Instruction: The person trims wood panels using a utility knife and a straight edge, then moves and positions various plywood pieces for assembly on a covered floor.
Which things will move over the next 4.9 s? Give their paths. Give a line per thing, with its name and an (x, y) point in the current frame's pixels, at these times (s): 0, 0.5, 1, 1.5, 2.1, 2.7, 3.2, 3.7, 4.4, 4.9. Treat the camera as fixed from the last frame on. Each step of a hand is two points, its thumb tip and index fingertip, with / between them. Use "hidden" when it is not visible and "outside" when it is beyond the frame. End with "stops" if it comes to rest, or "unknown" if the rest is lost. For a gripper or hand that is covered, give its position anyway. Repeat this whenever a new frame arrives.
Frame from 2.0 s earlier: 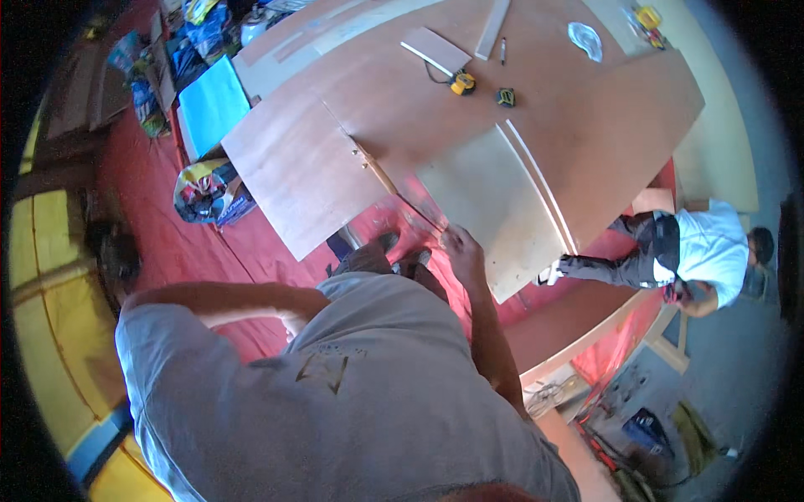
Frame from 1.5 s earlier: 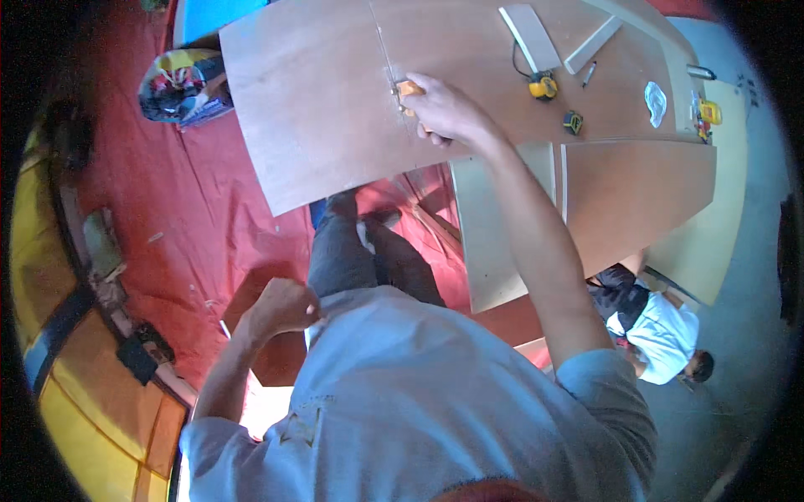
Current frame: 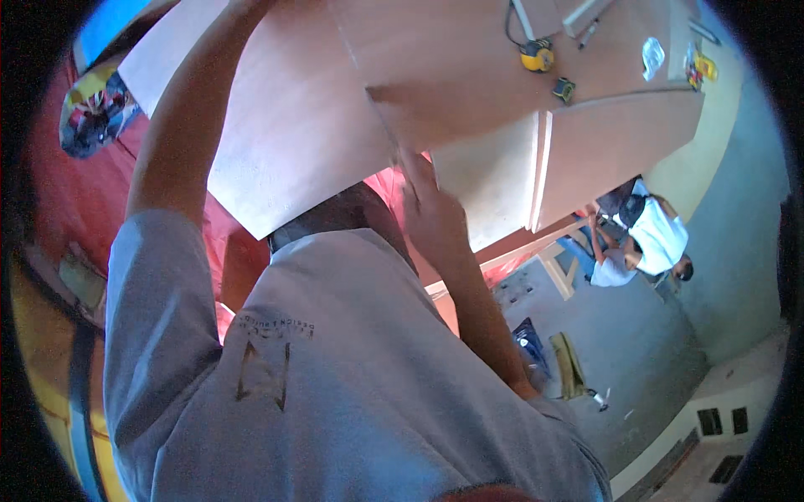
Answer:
hand saw with wooden handle: (391, 136) (409, 179) (375, 113) (410, 173) (387, 124) (375, 113) (417, 190) (379, 121) (390, 137) (386, 139)
right hand: (407, 179)/(412, 140) (419, 203)/(419, 166) (400, 164)/(402, 128) (411, 192)/(414, 156) (400, 173)/(398, 143) (396, 162)/(399, 129) (413, 192)/(415, 158) (406, 177)/(406, 144) stops

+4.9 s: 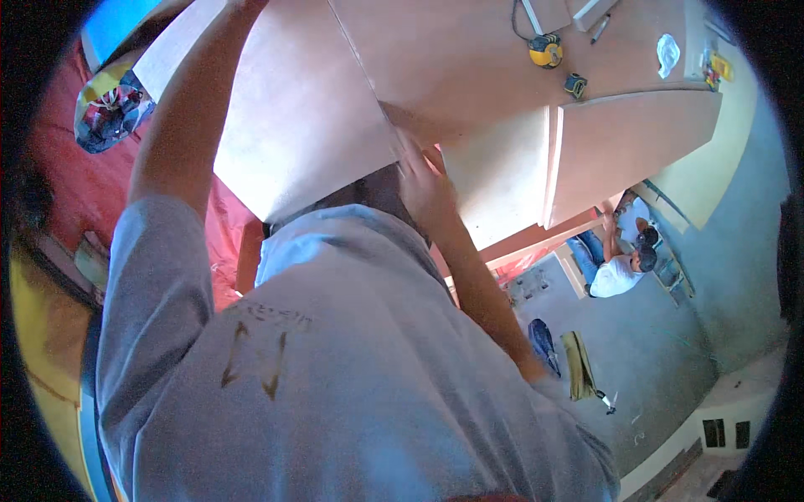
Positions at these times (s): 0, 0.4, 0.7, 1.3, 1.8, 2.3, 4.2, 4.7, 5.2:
hand saw with wooden handle: (394, 133) (384, 122) (384, 118) (390, 123) (430, 195) (398, 135) (403, 152) (412, 178) (404, 151)
right hand: (412, 166)/(413, 140) (412, 178)/(410, 151) (409, 164)/(407, 140) (408, 165)/(409, 139) (427, 197)/(429, 171) (420, 181)/(419, 155) (424, 185)/(423, 157) (421, 190)/(423, 165) (413, 175)/(419, 153)

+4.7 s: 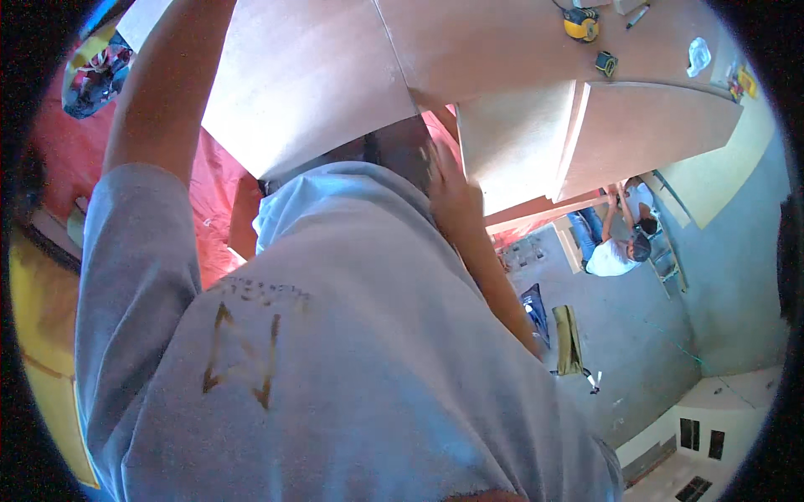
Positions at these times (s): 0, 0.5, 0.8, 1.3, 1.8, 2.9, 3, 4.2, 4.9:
hand saw with wooden handle: (426, 138) (419, 108) (418, 101) (413, 101) (420, 118) (420, 124) (425, 138) (431, 152) (439, 182)
rectangular plywood panel: (301, 75) (301, 75) (301, 75) (301, 75) (301, 75) (274, 58) stops
right hand: (434, 152)/(439, 125) (427, 135)/(435, 112) (432, 138)/(447, 126) (426, 135)/(436, 126) (430, 147)/(441, 145) (433, 149)/(440, 150) (436, 167)/(442, 165) (443, 190)/(449, 189) (448, 217)/(457, 206)

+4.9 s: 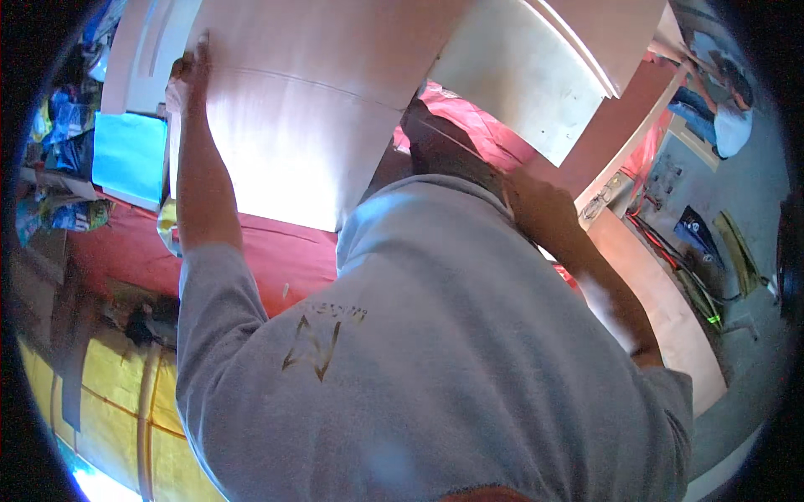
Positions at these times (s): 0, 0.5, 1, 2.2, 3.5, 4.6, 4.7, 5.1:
hand saw with wooden handle: (467, 151) (438, 132) (414, 118) (415, 120) (451, 140) (421, 123) (447, 135) (407, 113)
right hand: (496, 174)/(502, 160) (463, 150)/(469, 144) (445, 138)/(450, 130) (447, 137)/(456, 132) (477, 157)/(486, 150) (450, 141)/(458, 135) (470, 154)/(479, 149) (436, 134)/(441, 123)

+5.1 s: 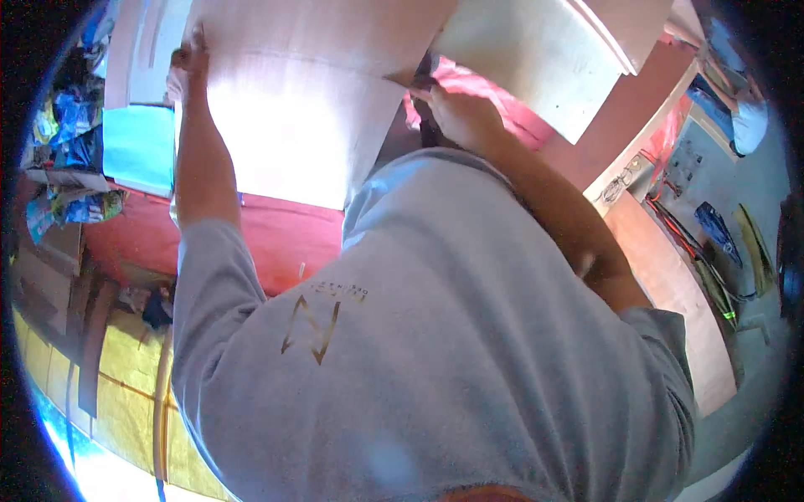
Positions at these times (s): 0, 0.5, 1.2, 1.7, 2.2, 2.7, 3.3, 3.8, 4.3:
hand saw with wooden handle: (412, 88) (415, 93) (426, 94) (487, 100) (426, 113) (434, 86) (448, 41) outside outside
rectangular plywood panel: (289, 128) (290, 130) (287, 133) (262, 154) (244, 164) (272, 144) (292, 188) (300, 215) (329, 318)
left hand: (202, 27)/(186, 46) (202, 28)/(186, 48) (203, 31)/(184, 45) (182, 96)/(177, 94) (228, 168)/(220, 173) (282, 175)/(272, 169) (285, 195)/(272, 196) (278, 251)/(274, 250) (318, 470)/(293, 468)
right hand: (443, 108)/(449, 97) (448, 111)/(455, 101) (448, 104)/(456, 100) (512, 120)/(522, 117) (452, 128)/(444, 118) (297, 130)/(302, 124) (493, 79)/(478, 47) outside (503, 71)/(497, 51)

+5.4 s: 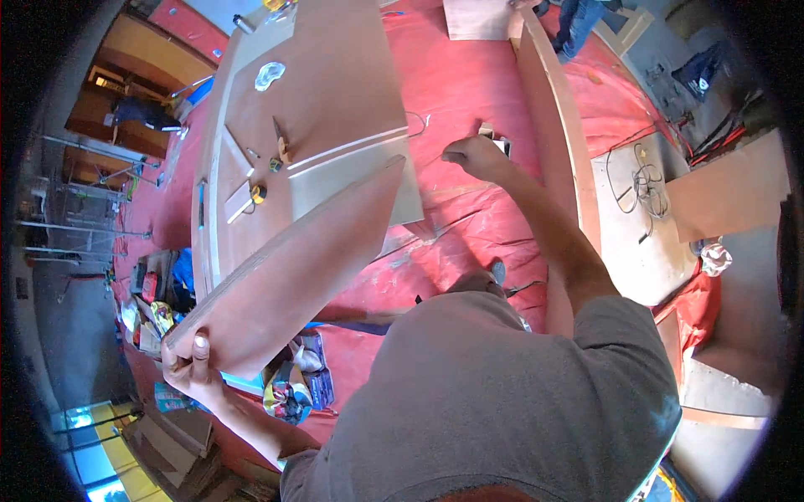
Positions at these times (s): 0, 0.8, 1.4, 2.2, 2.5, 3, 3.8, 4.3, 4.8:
rectangular plywood panel: (299, 276) (469, 154) (490, 52) (508, 19) (500, 4) outside outside outside outside
left hand: (200, 329)/(188, 322) (381, 119)/(357, 108) (399, 22)/(392, 21) (454, 3)/(456, 9) outside outside (414, 15)/(419, 18) outside outside/(344, 7)
right hand: (446, 158)/(442, 151) (547, 155)/(545, 149) (583, 117)/(589, 103) (544, 28)/(546, 28) (519, 20)/(526, 26) outside outside outside outside

